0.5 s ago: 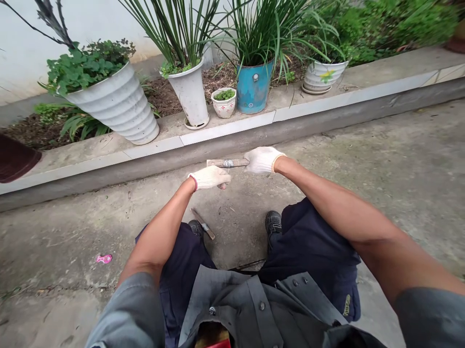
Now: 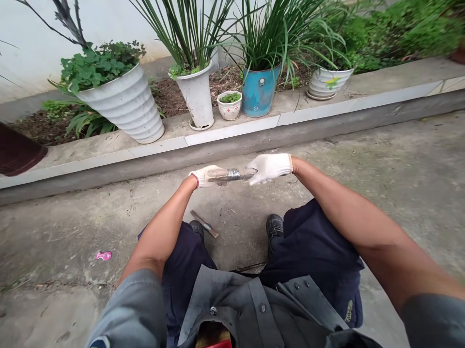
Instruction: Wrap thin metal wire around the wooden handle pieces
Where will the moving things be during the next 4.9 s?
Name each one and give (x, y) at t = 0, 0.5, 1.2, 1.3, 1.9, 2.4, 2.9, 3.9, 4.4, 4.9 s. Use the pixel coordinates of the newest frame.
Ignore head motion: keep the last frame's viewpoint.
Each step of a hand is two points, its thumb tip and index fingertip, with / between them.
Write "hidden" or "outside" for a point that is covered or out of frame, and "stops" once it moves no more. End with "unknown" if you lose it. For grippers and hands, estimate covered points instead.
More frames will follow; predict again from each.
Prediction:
thick bundle of wooden handle pieces: (235, 175) (237, 167) (236, 194) (239, 192) (232, 158) (237, 194) (233, 159) (232, 167) (233, 172) (235, 173)
thin wooden stick with wire coil: (206, 225) (206, 224) (207, 223) (207, 224) (207, 225) (206, 224) (206, 223) (198, 234) (196, 227) (198, 224)
thin metal wire: (232, 175) (233, 168) (229, 186) (235, 188) (230, 161) (230, 188) (229, 162) (226, 168) (231, 173) (228, 172)
right hand: (251, 186)/(255, 183) (254, 175)/(255, 172) (258, 199)/(261, 195) (261, 195)/(263, 191) (244, 171)/(250, 169) (257, 200)/(260, 195) (247, 172)/(253, 171) (252, 174)/(251, 172) (247, 183)/(251, 180) (248, 179)/(249, 177)

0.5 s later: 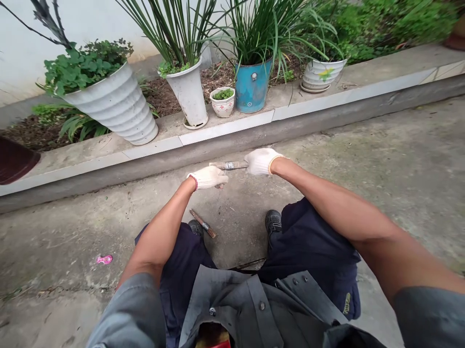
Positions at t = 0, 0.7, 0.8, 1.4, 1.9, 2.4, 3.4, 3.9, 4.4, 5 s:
thick bundle of wooden handle pieces: (232, 165) (232, 193) (235, 190) (227, 157) (233, 193) (228, 157) (228, 166) (228, 171) (231, 171) (227, 178)
thin wooden stick with wire coil: (203, 224) (204, 224) (204, 225) (204, 225) (203, 225) (203, 224) (195, 235) (193, 228) (195, 225) (198, 219)
thin metal wire: (227, 167) (225, 185) (231, 187) (225, 159) (225, 187) (224, 161) (221, 168) (225, 172) (223, 171) (224, 178)
left hand: (228, 181)/(224, 188) (224, 174)/(220, 181) (224, 174)/(219, 182) (226, 175)/(223, 182) (221, 179)/(218, 184) (225, 179)/(222, 184) (222, 181)/(217, 189) (220, 181)/(220, 185) (219, 180)/(213, 187) (218, 174)/(215, 180)
right hand: (250, 173)/(251, 170) (253, 197)/(256, 193) (257, 193)/(259, 189) (239, 169)/(245, 167) (253, 199)/(256, 193) (242, 170)/(249, 168) (247, 171)/(246, 170) (242, 181)/(246, 179) (243, 177)/(245, 175) (243, 186)/(248, 181)

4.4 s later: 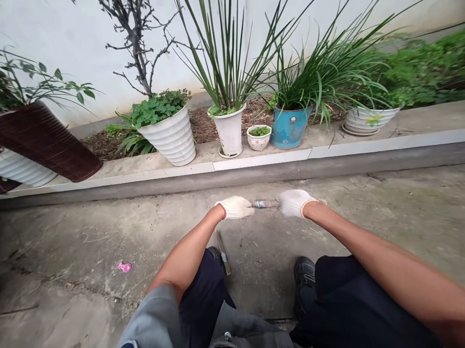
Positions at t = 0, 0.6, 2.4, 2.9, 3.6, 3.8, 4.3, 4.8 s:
thick bundle of wooden handle pieces: (264, 204) (262, 212) hidden (260, 194) (268, 206) (259, 193) (261, 225) (260, 200)
thin wooden stick with wire coil: (223, 254) (228, 249) (232, 250) stops
thin metal wire: (258, 204) (258, 211) (265, 215) (258, 195) (264, 206) (260, 201) (256, 220) (260, 201)
left hand: (253, 212)/(246, 218) (253, 206)/(248, 211) (260, 217)/(253, 224) (264, 217)/(259, 226) (266, 221)/(258, 228) (262, 217)/(258, 225) (258, 212)/(251, 217) (268, 222)/(257, 229)
right hand: (278, 213)/(279, 210) (280, 225)/(285, 221) unknown

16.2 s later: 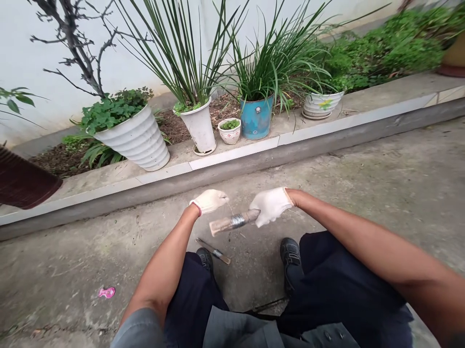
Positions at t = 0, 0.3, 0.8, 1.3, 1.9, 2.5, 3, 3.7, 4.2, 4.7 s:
thick bundle of wooden handle pieces: (237, 221) (246, 198) (232, 173) (226, 210) (239, 176) (239, 212) (245, 194) (240, 169) (241, 206) (248, 194)
thin wooden stick with wire coil: (215, 251) (215, 251) (209, 264) (213, 259) (213, 255) (215, 248) (216, 252) stops
thin metal wire: (234, 214) (240, 200) (231, 178) (224, 202) (238, 184) (237, 209) (239, 195) (239, 173) (240, 204) (243, 195)
left hand: (229, 200)/(225, 206) (233, 203)/(226, 210) (231, 200)/(225, 210) (223, 186)/(221, 196) (239, 202)/(229, 214) (234, 201)/(226, 204) (236, 196)/(232, 202) (235, 186)/(234, 194) (236, 195)/(235, 199) (242, 198)/(237, 205)
right hand: (258, 227)/(261, 222) (265, 205)/(264, 202) (244, 185)/(251, 182) (244, 217)/(250, 209) (252, 186)/(255, 184) (258, 216)/(260, 211) (258, 200)/(258, 199) (248, 182)/(256, 181) (258, 215)/(263, 211) (259, 199)/(258, 196)

